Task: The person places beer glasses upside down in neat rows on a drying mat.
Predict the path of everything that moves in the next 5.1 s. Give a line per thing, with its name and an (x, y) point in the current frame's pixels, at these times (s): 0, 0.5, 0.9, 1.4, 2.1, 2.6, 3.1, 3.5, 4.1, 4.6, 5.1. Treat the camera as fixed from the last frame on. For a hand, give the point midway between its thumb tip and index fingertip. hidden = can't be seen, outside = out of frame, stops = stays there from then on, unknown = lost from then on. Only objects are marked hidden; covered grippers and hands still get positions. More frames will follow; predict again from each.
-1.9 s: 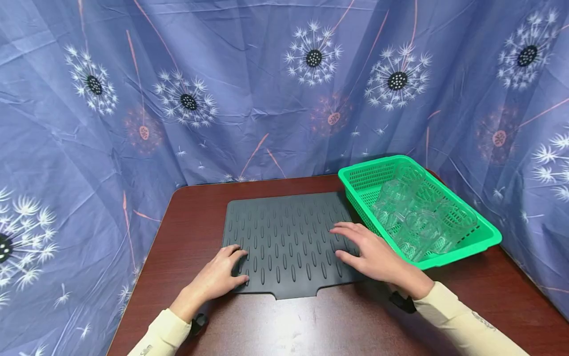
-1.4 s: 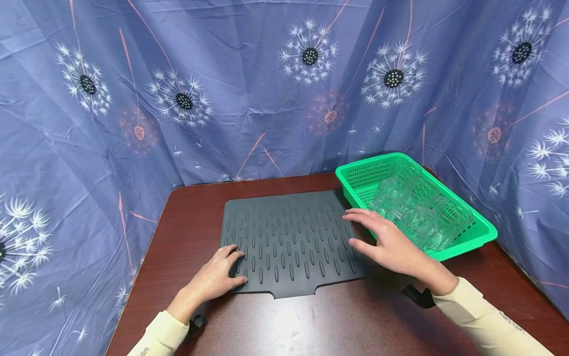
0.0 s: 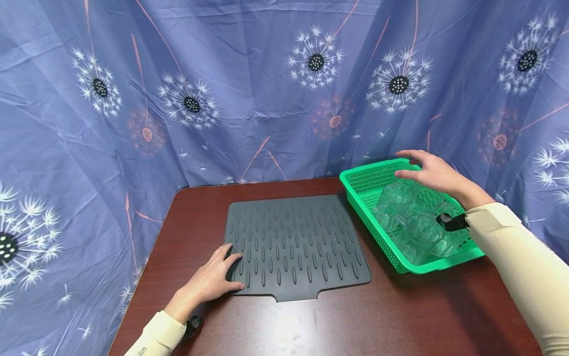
clear glass beer mug: (412, 187) (412, 187) (412, 187) (412, 187) (411, 185) (407, 181) (405, 176) (401, 169) (398, 163) (391, 161) (374, 171)
right hand: (400, 163) (404, 160) (407, 166) (407, 171) (406, 175) (406, 174) (408, 164) (409, 157) (407, 147) (399, 146) (387, 155)

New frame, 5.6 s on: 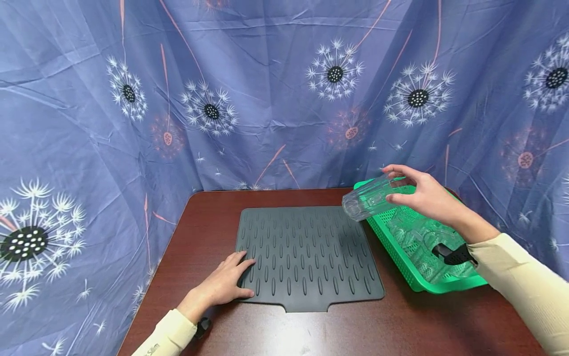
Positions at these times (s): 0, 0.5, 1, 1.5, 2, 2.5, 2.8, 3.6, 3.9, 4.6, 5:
clear glass beer mug: (373, 198) (357, 211) (346, 223) (333, 231) (325, 235) (318, 240) (314, 243) (307, 246) (303, 247) (301, 245) (299, 243)
right hand: (389, 183) (378, 195) (369, 209) (355, 218) (348, 223) (340, 228) (337, 230) (329, 233) (326, 235) (323, 234) (322, 232)

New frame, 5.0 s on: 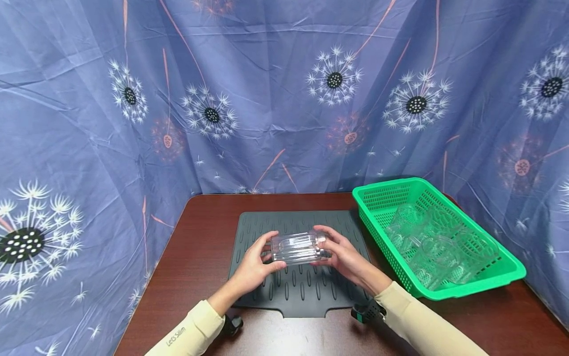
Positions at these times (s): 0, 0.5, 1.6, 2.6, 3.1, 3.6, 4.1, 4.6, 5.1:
clear glass beer mug: (298, 247) (293, 244) (263, 231) (250, 223) (251, 222) (250, 218) (252, 215) stops
left hand: (288, 248) (282, 242) (253, 229) (244, 216) (246, 213) (246, 209) (251, 203) (253, 202) (252, 199)
right hand: (320, 236) (320, 234) (361, 213) (391, 212) (400, 207) (401, 216) stops

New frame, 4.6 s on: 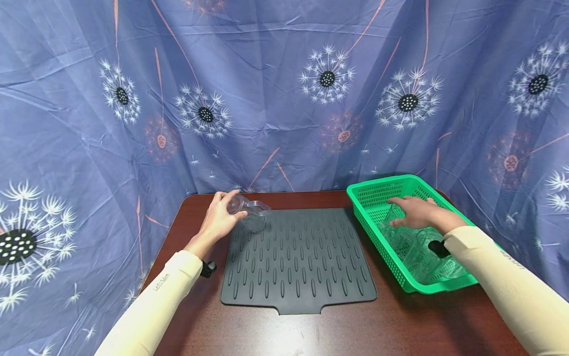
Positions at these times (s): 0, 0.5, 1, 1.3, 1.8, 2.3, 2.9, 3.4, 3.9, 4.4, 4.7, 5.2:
left hand: (248, 201) (247, 198) (250, 196) (253, 195) (258, 195) (259, 195) (252, 200) (246, 212) (249, 226) (258, 254) (256, 264) (258, 276)

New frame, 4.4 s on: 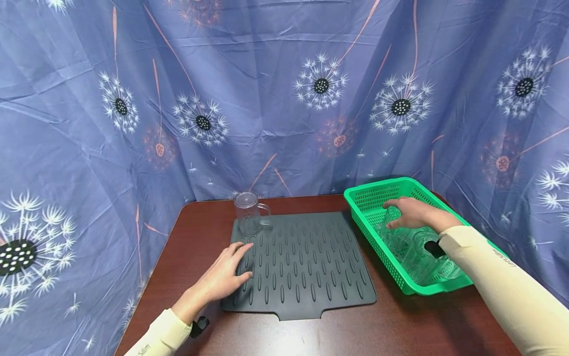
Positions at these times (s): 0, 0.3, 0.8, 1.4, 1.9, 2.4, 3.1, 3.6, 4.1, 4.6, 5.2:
clear glass beer mug: (390, 224) (390, 224) (390, 224) (389, 223) (389, 218) (389, 210) (387, 201) (376, 201) (363, 207) (349, 216) (331, 226)
left hand: (256, 258) (255, 269) (257, 281) stops
right hand: (390, 219) (389, 218) (389, 217) (388, 217) (390, 210) (394, 200) (398, 185) (390, 186) (379, 192) (366, 201) (347, 210)

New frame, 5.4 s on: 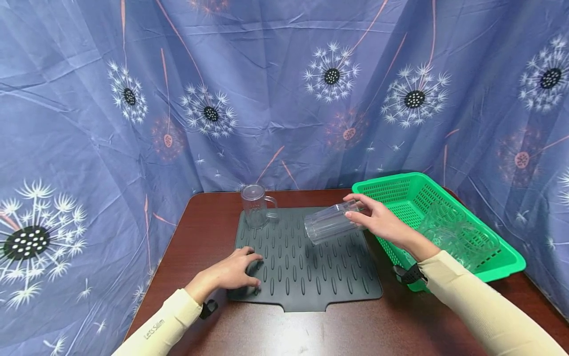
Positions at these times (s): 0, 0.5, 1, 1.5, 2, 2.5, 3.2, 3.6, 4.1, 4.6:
clear glass beer mug: (333, 222) (324, 225) (314, 227) (309, 227) (308, 227) (309, 225) (305, 222) (301, 219) stops
left hand: (266, 271) (280, 248) (291, 228) (301, 229) (302, 228) (301, 224) (299, 218) (297, 216) (296, 212) (296, 209)
right hand: (350, 207) (342, 211) (333, 213) (327, 215) (328, 215) (328, 212) (333, 210) (336, 211) (342, 214) (352, 217)

